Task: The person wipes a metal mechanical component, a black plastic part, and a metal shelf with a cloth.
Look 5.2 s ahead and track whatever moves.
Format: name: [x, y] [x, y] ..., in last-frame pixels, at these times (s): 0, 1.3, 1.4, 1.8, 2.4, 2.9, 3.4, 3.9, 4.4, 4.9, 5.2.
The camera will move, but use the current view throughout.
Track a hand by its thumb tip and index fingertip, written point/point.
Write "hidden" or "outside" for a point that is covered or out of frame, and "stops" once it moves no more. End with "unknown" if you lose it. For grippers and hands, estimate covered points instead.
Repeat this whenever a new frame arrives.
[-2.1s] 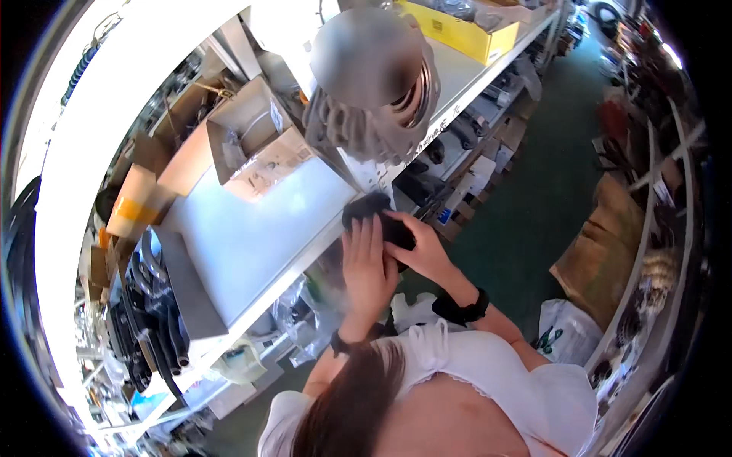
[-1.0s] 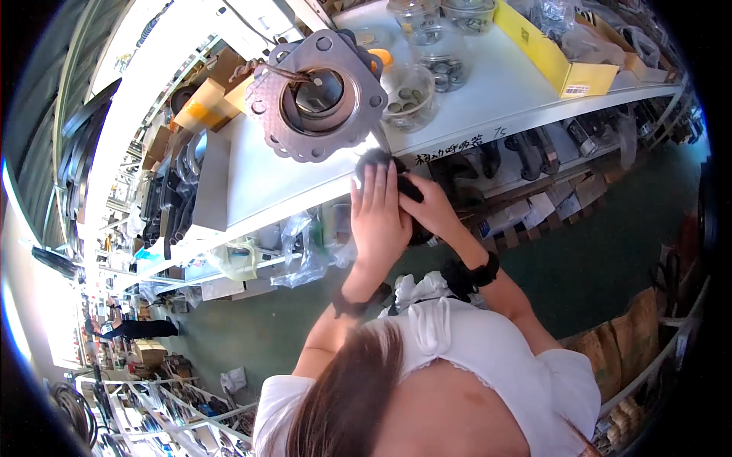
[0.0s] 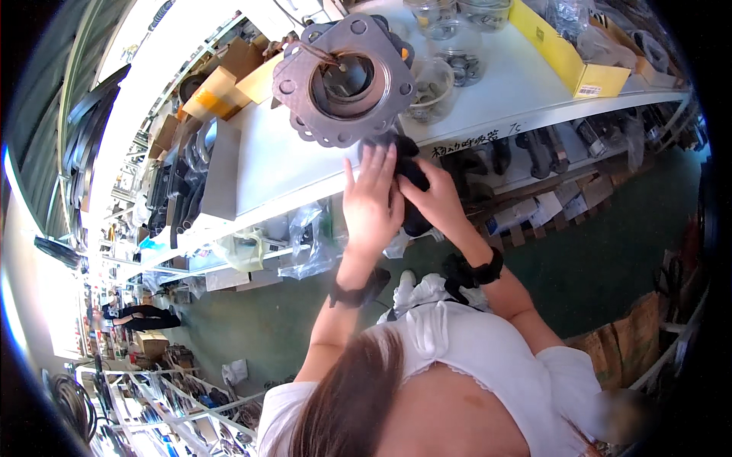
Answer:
black cleaning cloth: [404, 167] [410, 188] [403, 184] [386, 193] [391, 198] [366, 202] [334, 214] [411, 195] [393, 192] [336, 213] [288, 225]
left hand: [392, 185]/[389, 149] [404, 222]/[397, 187] [400, 213]/[394, 179] [379, 221]/[370, 185] [387, 220]/[378, 184] [361, 226]/[351, 197] [332, 238]/[323, 208] [412, 219]/[402, 182] [387, 220]/[385, 185] [331, 239]/[328, 210] [290, 246]/[282, 223]
right hand: [398, 184]/[405, 166] [405, 209]/[414, 193] [397, 202]/[406, 181] [393, 215]/[396, 194] [392, 215]/[395, 196] [360, 218]/[368, 199] [341, 231]/[338, 210] [414, 210]/[419, 191] [396, 195]/[400, 185] [338, 215]/[345, 206] [289, 225]/[293, 217]

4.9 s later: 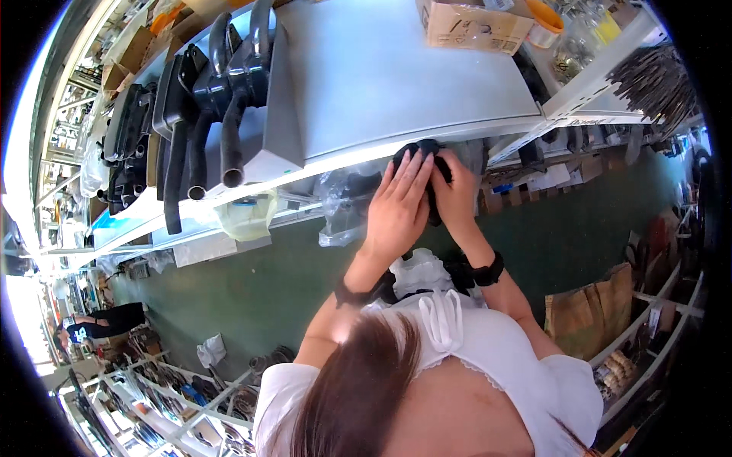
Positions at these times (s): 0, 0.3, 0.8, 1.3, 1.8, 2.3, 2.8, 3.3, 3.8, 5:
black cleaning cloth: [430, 163] [358, 176] [464, 157] [456, 148] [382, 169] [330, 185] [386, 164] [341, 177] [278, 198] [204, 249]
left hand: [422, 196]/[428, 159] [356, 206]/[351, 173] [460, 198]/[468, 157] [456, 183]/[461, 148] [374, 204]/[376, 172] [326, 215]/[324, 184] [382, 199]/[379, 161] [340, 210]/[335, 179] [272, 225]/[266, 200] [221, 286]/[218, 284]
right hand: [429, 165]/[434, 155] [359, 176]/[362, 165] [461, 164]/[464, 152] [455, 152]/[457, 140] [383, 173]/[392, 161] [331, 184]/[338, 171] [383, 169]/[393, 157] [338, 182]/[344, 168] [278, 201]/[287, 188] [215, 271]/[204, 261]

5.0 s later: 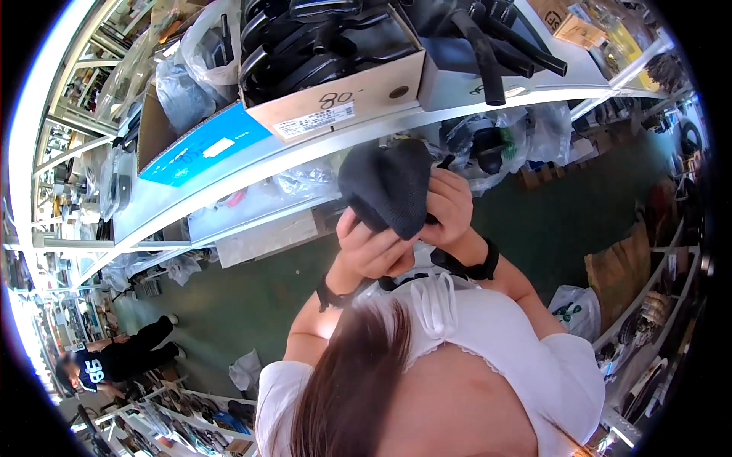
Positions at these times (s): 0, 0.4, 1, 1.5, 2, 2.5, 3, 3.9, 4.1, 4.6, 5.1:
black cleaning cloth: [389, 185] [386, 215] [412, 195] [413, 206] [387, 189] [388, 171] [414, 175] [374, 185] [409, 172] [345, 188] [342, 188]
left hand: [403, 237]/[413, 229] [355, 208]/[334, 186] [392, 209]/[389, 186] [394, 196]/[384, 180] [365, 171]/[354, 161] [379, 166]/[375, 142] [412, 162]/[405, 130] [367, 164]/[363, 132] [408, 153]/[404, 120] [336, 179]/[319, 149] [331, 178]/[317, 143]
right hand: [400, 216]/[408, 194] [391, 214]/[387, 201] [428, 180]/[425, 165] [422, 188]/[421, 168] [382, 164]/[393, 153] [381, 142]/[392, 138] [415, 140]/[413, 142] [374, 145]/[362, 149] [419, 135]/[409, 135] [339, 152]/[339, 156] [337, 153]/[337, 156]

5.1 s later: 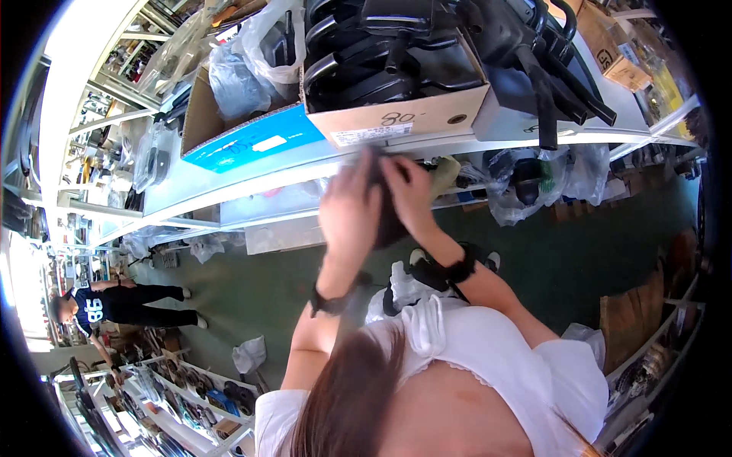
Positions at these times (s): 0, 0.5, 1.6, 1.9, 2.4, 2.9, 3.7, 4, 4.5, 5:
black cleaning cloth: [384, 199] [431, 186] [593, 161] [610, 151] [613, 153] [594, 177] [618, 219] [610, 229] [629, 244] [640, 221]
left hand: [375, 188]/[366, 151] [420, 189]/[422, 153] [591, 165]/[593, 137] [612, 162]/[616, 138] [615, 152]/[618, 125] [595, 181]/[599, 156] [593, 219]/[607, 194] [599, 229]/[604, 218] [624, 241]/[626, 231] [640, 210]/[638, 198]
right hand: [384, 164]/[383, 166] [431, 167]/[439, 160] [600, 139]/[599, 142] [615, 140]/[610, 144] [623, 131]/[617, 136] [599, 159]/[596, 161] [639, 215]/[634, 208] [621, 233]/[621, 229] [641, 251]/[641, 250] [641, 224]/[637, 217]

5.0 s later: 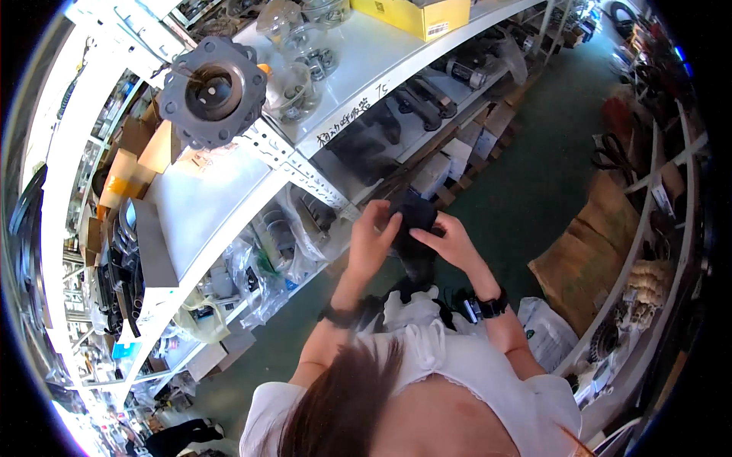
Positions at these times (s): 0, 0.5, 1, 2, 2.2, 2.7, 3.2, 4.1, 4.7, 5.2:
black cleaning cloth: [415, 228] [428, 155] [426, 115] [375, 149] [365, 172] [426, 122] [364, 176] [349, 199] [347, 204] [345, 214]
left hand: [399, 220]/[389, 207] [410, 152]/[413, 145] [409, 111]/[394, 91] [373, 151]/[370, 151] [357, 171]/[353, 171] [417, 113]/[412, 117] [355, 176]/[353, 178] [337, 194]/[340, 197] [327, 196]/[329, 197] [322, 202]/[323, 205]
right hand: [414, 233]/[414, 223] [441, 146]/[453, 144] [436, 96]/[431, 92] [364, 127]/[367, 124] [346, 148]/[347, 143] [411, 92]/[414, 92] [344, 154]/[347, 151] [325, 181]/[327, 177] [317, 182]/[316, 178] [318, 190]/[316, 186]

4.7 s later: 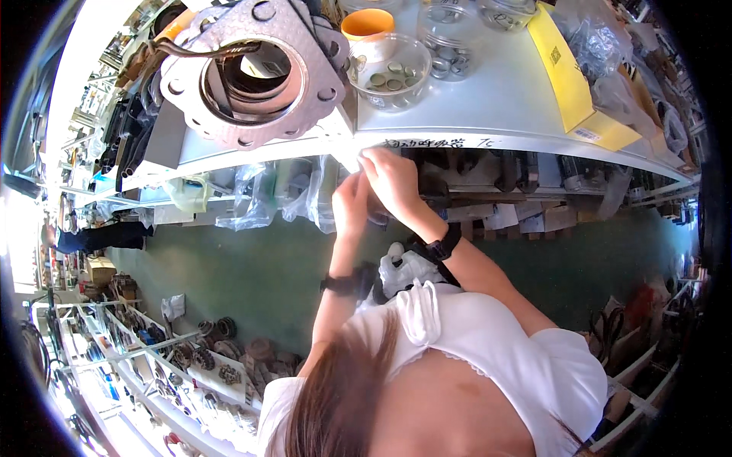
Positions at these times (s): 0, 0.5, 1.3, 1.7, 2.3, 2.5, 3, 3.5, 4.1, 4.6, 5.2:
black cleaning cloth: [374, 199] [366, 205] [364, 185] [376, 193] [374, 187] [359, 182] [369, 185] [374, 186] [387, 212] [409, 218] [410, 209]
left hand: [363, 177]/[366, 176] [355, 177]/[355, 177] [353, 169]/[348, 168] [368, 187]/[363, 187] [368, 185]/[364, 186] [345, 170]/[341, 168] [363, 187]/[360, 186] [366, 187]/[362, 187] [384, 229]/[373, 217] [386, 211]/[379, 203] [361, 191]/[354, 185]
right hand: [363, 161]/[365, 155] [358, 167]/[360, 161] [365, 169]/[365, 157] [379, 178]/[379, 169] [379, 180]/[378, 172] [359, 170]/[359, 159] [374, 186]/[372, 174] [371, 191]/[375, 177] [418, 206]/[412, 206] [419, 228]/[414, 205] [445, 219]/[434, 210]

